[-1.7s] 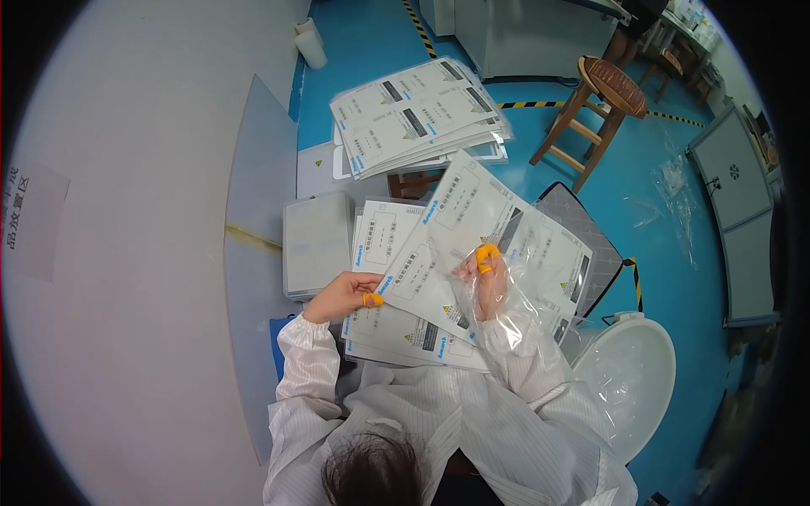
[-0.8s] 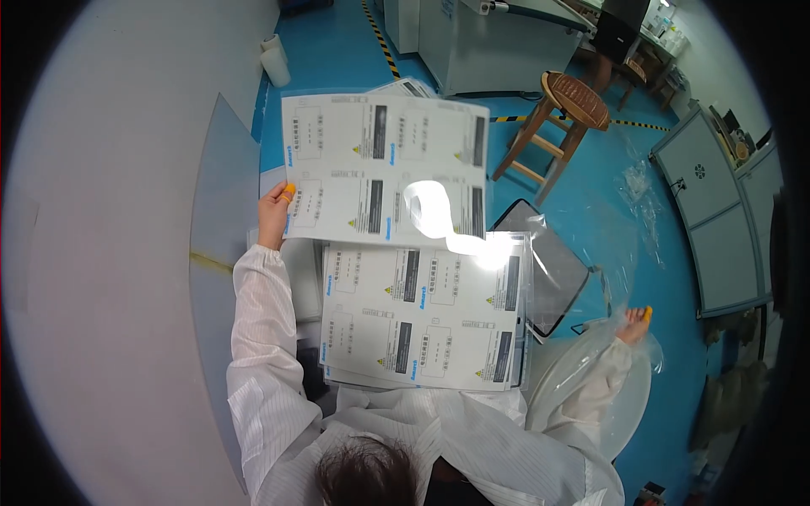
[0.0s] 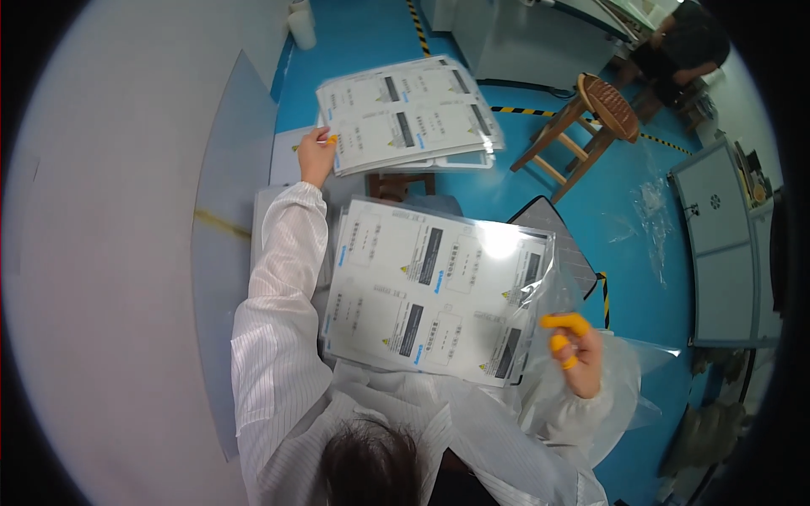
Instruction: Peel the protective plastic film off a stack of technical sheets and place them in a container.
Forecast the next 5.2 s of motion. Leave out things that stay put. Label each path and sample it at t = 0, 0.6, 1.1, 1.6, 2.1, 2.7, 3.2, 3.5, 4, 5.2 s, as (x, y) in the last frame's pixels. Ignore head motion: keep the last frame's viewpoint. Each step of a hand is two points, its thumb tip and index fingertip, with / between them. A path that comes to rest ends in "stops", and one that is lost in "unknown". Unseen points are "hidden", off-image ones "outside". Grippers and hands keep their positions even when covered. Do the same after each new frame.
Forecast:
white printed label sheet: (434, 292) (434, 270) (460, 265) (460, 263) (464, 258) (465, 258) (463, 258) (456, 260) (459, 268) (444, 279)
clear protective plastic film: (580, 329) (509, 287) (475, 314) (489, 304) (487, 302) (492, 312) (490, 311) (499, 315) (501, 312) (639, 390)
clear protective plastic film: (434, 292) (434, 271) (459, 265) (460, 263) (464, 259) (464, 259) (462, 259) (462, 267) (483, 276) (640, 365)
left hand: (330, 141)/(324, 131) (328, 305)/(330, 286) (356, 280)/(362, 261) (360, 272)/(363, 252) (359, 272)/(362, 251) (349, 272)/(359, 259) (350, 272)/(357, 260) (345, 270)/(354, 263) (353, 260)/(371, 250) (343, 252)/(352, 247)
right hand: (556, 346)/(546, 327) (424, 270)/(420, 267) (364, 334)/(372, 317) (376, 312)/(384, 297) (374, 313)/(381, 305) (407, 290)/(406, 283) (389, 296)/(388, 284) (469, 264)/(458, 259) (471, 259)/(459, 257) (652, 367)/(652, 362)

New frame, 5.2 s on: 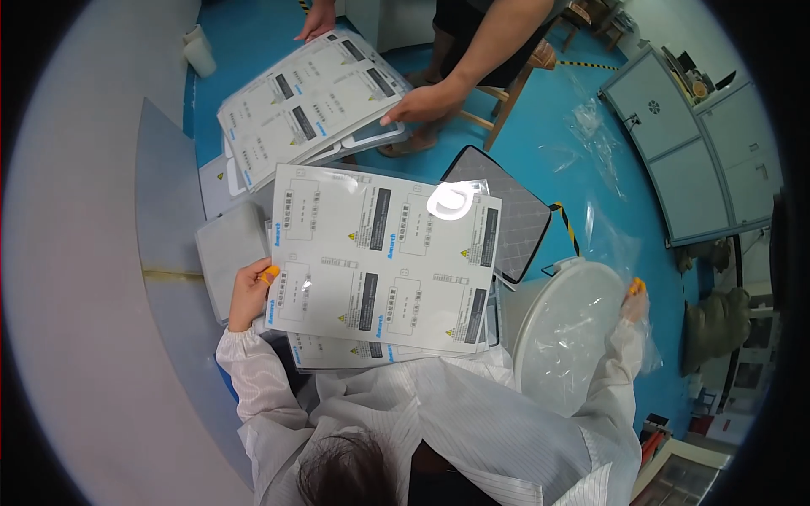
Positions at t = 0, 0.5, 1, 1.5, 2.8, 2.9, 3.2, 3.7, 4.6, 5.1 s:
white printed label sheet: (385, 262) (384, 263) (398, 265) (400, 270) (342, 223) (340, 218) (344, 211) (343, 210) (339, 204) (339, 204)
white printed label sheet: (361, 353) (361, 353) (361, 353) (361, 353) (361, 353) (361, 353) (361, 353) (361, 353) (428, 390) (427, 382)
clear protective plastic film: (624, 300) (565, 339) (558, 337) (554, 341) hidden hidden hidden hidden hidden hidden
clear protective plastic film: (616, 276) (565, 339) (558, 337) (554, 341) hidden hidden hidden hidden hidden hidden
left hand: (274, 272)/(282, 264) (278, 281)/(287, 266) (285, 279)/(293, 267) (288, 284)/(295, 271) (267, 260)/(265, 253) (266, 257)/(264, 250) (272, 248)/(266, 244) (265, 247)/(261, 245) (335, 378)/(326, 356) (365, 414)/(359, 400)
right hand: (629, 275)/(627, 270) (529, 331)/(536, 322) (512, 376)/(519, 350) (489, 371)/(493, 352) (463, 376)/(457, 369) (463, 374)/(456, 367) (462, 368)/(456, 360) (463, 370)/(457, 362) (459, 365)/(452, 357) (441, 376)/(431, 371)

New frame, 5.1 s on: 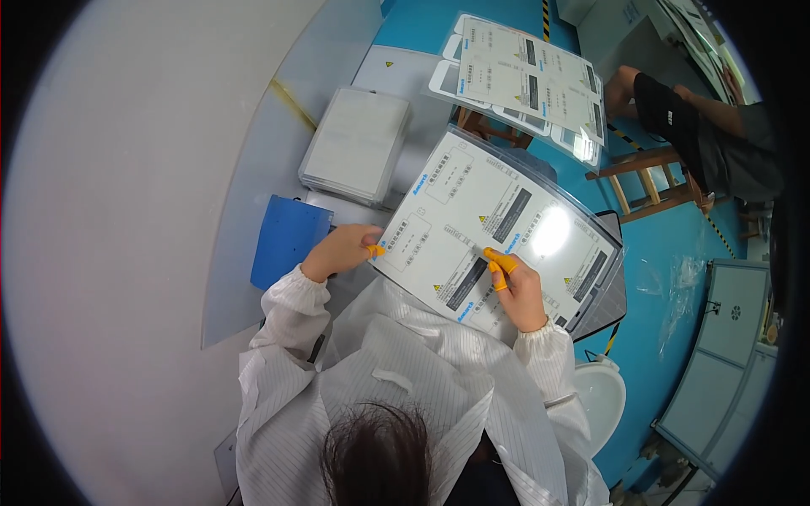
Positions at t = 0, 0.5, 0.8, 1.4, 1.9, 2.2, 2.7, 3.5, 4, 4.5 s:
white printed label sheet: (495, 244) (501, 251) (505, 252) (516, 251) (525, 245) (520, 247) (532, 245) (514, 100) (518, 93) (538, 91)
clear protective plastic film: (495, 244) (501, 251) (505, 252) (515, 252) (523, 247) (513, 250) (522, 247) (578, 390) (562, 444) (544, 429)
left hand: (369, 248)/(380, 230) (383, 264)/(388, 245) (384, 268)/(391, 240) (395, 249)/(414, 210) (398, 253)/(417, 219) (386, 252)/(408, 230) (426, 204)/(438, 189) (393, 97)/(403, 87) (416, 80)/(405, 68) (361, 74)/(379, 71)
right hand: (497, 270)/(492, 255) (496, 283)/(490, 270) (480, 286)/(478, 272) (402, 286)/(412, 271) (427, 267)/(430, 261) (466, 258)/(465, 251) (518, 237)/(508, 234) (614, 467)/(607, 466) outside/(603, 505) (510, 416)/(513, 412)

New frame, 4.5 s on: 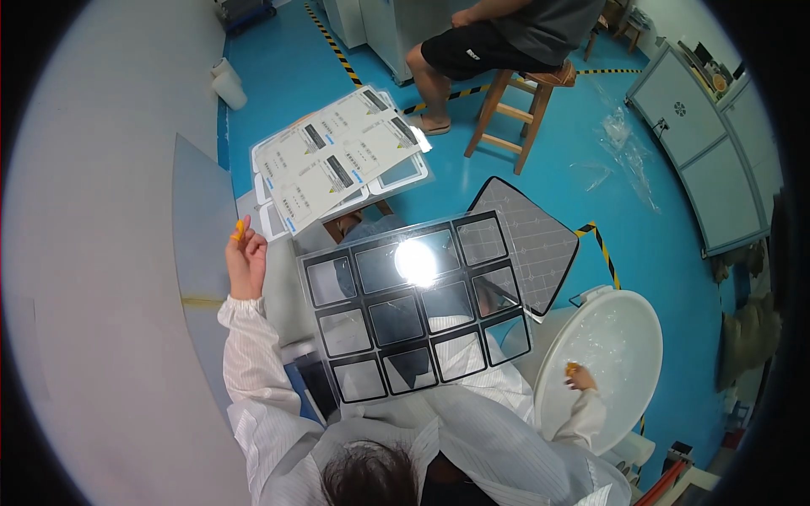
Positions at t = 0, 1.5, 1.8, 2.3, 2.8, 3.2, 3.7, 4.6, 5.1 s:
left hand: (239, 225)/(250, 215) (277, 357)/(334, 269) (270, 366)/(327, 273) (278, 373)/(337, 274) (290, 375)/(325, 278) (284, 367)/(319, 278) (283, 365)/(322, 275) (286, 375)/(341, 279) (376, 433)/(309, 314)
right hand: (562, 369)/(564, 364) (386, 450)/(408, 402) (403, 454)/(440, 397) (389, 446)/(421, 411) (393, 458)/(425, 395) unknown

